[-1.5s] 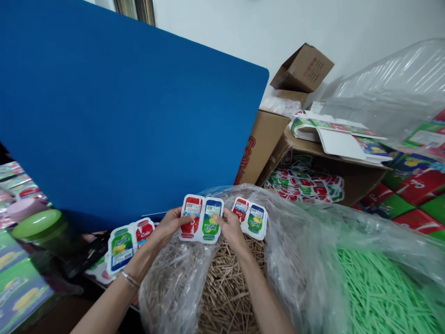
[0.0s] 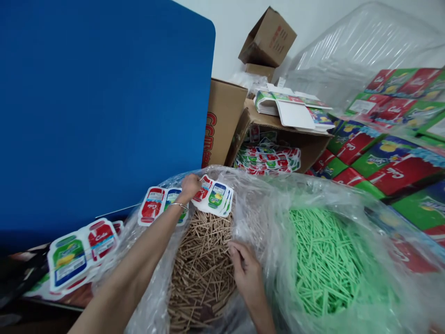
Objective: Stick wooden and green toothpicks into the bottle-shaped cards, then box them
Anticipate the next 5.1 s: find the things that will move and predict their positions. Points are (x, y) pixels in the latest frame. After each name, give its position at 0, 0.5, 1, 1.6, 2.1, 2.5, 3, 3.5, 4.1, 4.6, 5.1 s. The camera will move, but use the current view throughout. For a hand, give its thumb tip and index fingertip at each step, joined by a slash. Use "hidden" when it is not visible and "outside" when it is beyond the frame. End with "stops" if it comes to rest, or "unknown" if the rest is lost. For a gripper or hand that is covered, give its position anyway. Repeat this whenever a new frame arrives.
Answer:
red and green bottle-shaped card pouch: (210, 194) (212, 190) (205, 260) (184, 273) (167, 282) outside outside outside (219, 331) (183, 280) (197, 294)
bunch of wooden toothpicks: hidden hidden hidden hidden hidden (225, 261) (215, 260) (219, 263) (219, 267) (226, 270) (247, 262)
left hand: (203, 182)/(201, 179) (205, 175)/(207, 180) (199, 247)/(195, 254) (180, 262)/(179, 261) (156, 266)/(161, 267) (210, 322)/outside (214, 323)/outside (227, 333)/outside (212, 304)/(209, 323) (181, 264)/(176, 267) (198, 270)/(195, 276)
right hand: (233, 249)/(226, 244) (232, 209)/(231, 201) (222, 255)/(215, 252) (229, 292)/(219, 282) (227, 290)/(217, 287) (223, 257)/(215, 259) (215, 262)/(207, 261) (218, 255)/(213, 246) (216, 265)/(208, 268) (227, 271)/(219, 272) (243, 259)/(238, 255)

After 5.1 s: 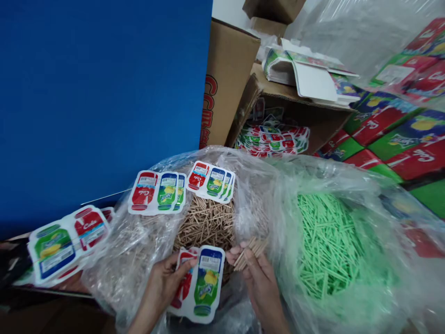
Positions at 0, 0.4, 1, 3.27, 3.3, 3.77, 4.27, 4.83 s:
red and green bottle-shaped card pouch: (197, 283) (209, 291) (217, 277) hidden hidden hidden (278, 296) (304, 314)
bunch of wooden toothpicks: (250, 252) (236, 252) (233, 259) hidden hidden hidden hidden hidden
left hand: (197, 259)/(193, 264) (213, 271)/(213, 271) (213, 267)/(221, 275) unknown
right hand: (247, 250)/(240, 245) (231, 247)/(221, 245) (232, 261)/(242, 229) (322, 270)/(313, 255) (322, 270)/(313, 254) (327, 265)/(311, 255) (349, 249)/(331, 245) (339, 259)/(332, 258)

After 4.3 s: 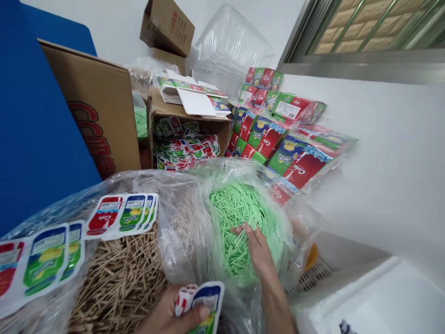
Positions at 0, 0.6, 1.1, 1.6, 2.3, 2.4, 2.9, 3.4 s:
red and green bottle-shaped card pouch: (200, 306) (227, 305) (227, 305) (221, 300) (213, 293) (190, 304) (156, 319) (156, 328)
bunch of green toothpicks: hidden (244, 234) (239, 244) (249, 237) (242, 244) (238, 246) (176, 277) (170, 291)
left hand: (212, 307)/(208, 296) (231, 302)/(226, 305) (230, 303)/(222, 306) unknown
right hand: (244, 225)/(238, 227) (246, 235)/(244, 237) (241, 247)/(236, 248) (251, 225)/(247, 230) (237, 239)/(236, 238) (235, 242)/(234, 239) (172, 273)/(167, 280) (160, 300)/(150, 299)

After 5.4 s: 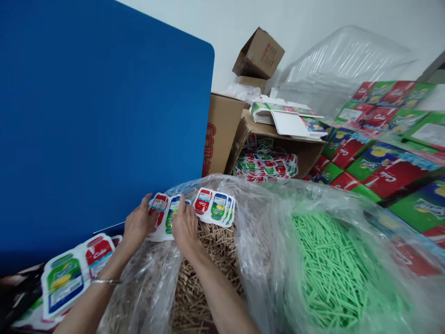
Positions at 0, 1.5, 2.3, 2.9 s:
red and green bottle-shaped card pouch: (211, 204) (216, 209) (208, 201) (189, 305)
right hand: (177, 216)/(180, 197) (230, 290)/(218, 282) (223, 273)/(217, 263) (214, 302)/(206, 292)

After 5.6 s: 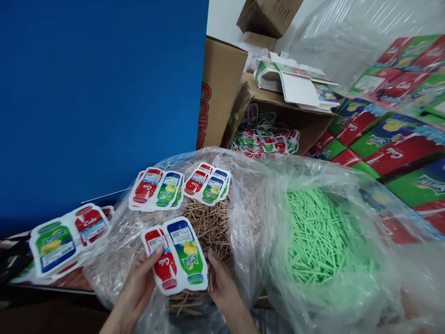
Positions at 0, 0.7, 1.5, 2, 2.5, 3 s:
red and green bottle-shaped card pouch: (175, 255) (171, 251) (174, 252) (168, 258) (204, 294) (207, 299)
bunch of wooden toothpicks: hidden (209, 270) (221, 249) (223, 255) (236, 248) (227, 249)
left hand: (172, 248)/(170, 238) (164, 248)/(164, 236) (167, 246)/(170, 235) (168, 249)/(163, 249) (205, 271)/(200, 281) (208, 276)/(202, 285)
right hand: (212, 250)/(198, 259) (208, 271)/(201, 274) (219, 250)/(213, 255) (221, 253)/(214, 256) (234, 241)/(229, 241) (224, 240)/(219, 243)

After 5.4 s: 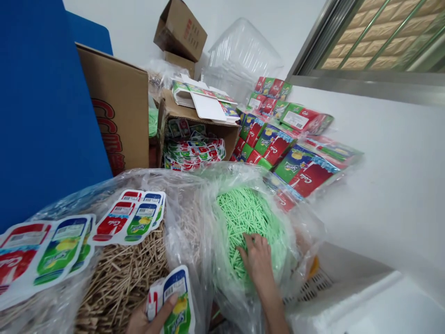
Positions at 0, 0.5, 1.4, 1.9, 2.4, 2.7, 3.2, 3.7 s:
red and green bottle-shaped card pouch: hidden hidden (230, 309) (238, 305) (162, 323) (176, 315) (178, 314) (158, 327)
bunch of green toothpicks: hidden hidden (245, 242) (249, 247) (212, 268) (198, 278) (192, 282) (177, 295)
right hand: (241, 245)/(242, 236) (246, 240)/(241, 239) (250, 222)/(248, 224) (246, 247)/(242, 240) (209, 263)/(205, 256) (196, 273)/(193, 269) (186, 278)/(176, 286) (185, 308)/(188, 270)

